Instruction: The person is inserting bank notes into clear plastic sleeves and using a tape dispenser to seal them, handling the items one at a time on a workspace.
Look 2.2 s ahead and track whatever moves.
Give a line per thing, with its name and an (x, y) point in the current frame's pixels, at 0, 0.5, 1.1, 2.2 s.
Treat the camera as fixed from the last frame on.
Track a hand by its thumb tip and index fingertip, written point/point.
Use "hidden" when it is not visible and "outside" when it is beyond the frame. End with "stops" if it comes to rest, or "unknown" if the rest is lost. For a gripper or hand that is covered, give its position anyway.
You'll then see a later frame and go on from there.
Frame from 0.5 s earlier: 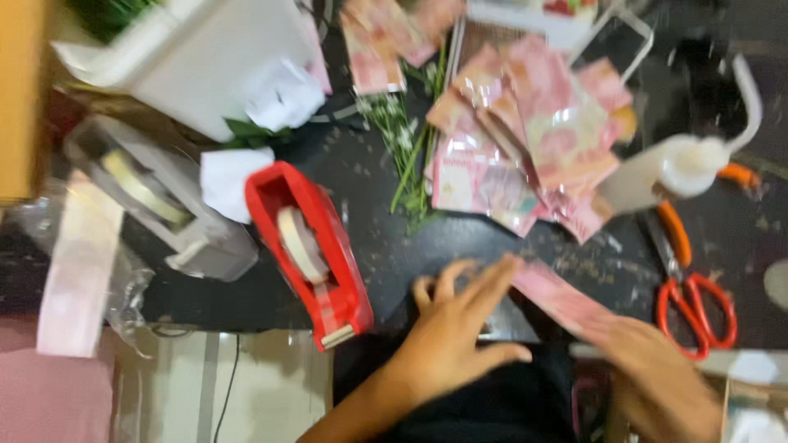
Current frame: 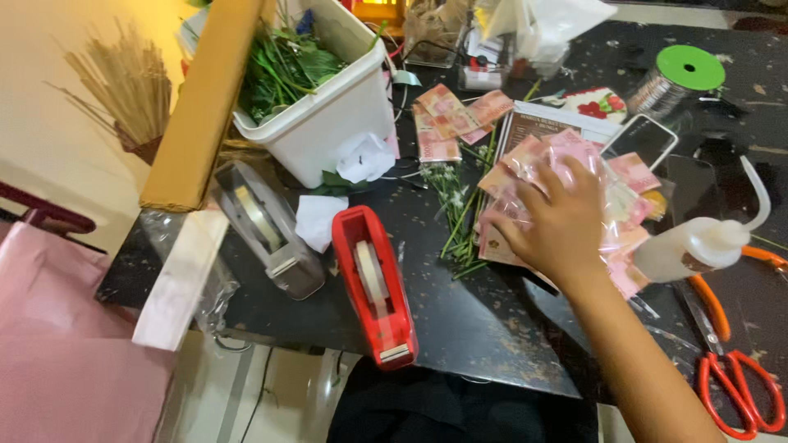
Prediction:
pink banknote in clear sleeve: (436, 138) (439, 129) (552, 353) (538, 339)
right hand: (488, 213)/(507, 179) (470, 139)/(461, 124) (592, 340)/(590, 310) (534, 316)/(531, 314)

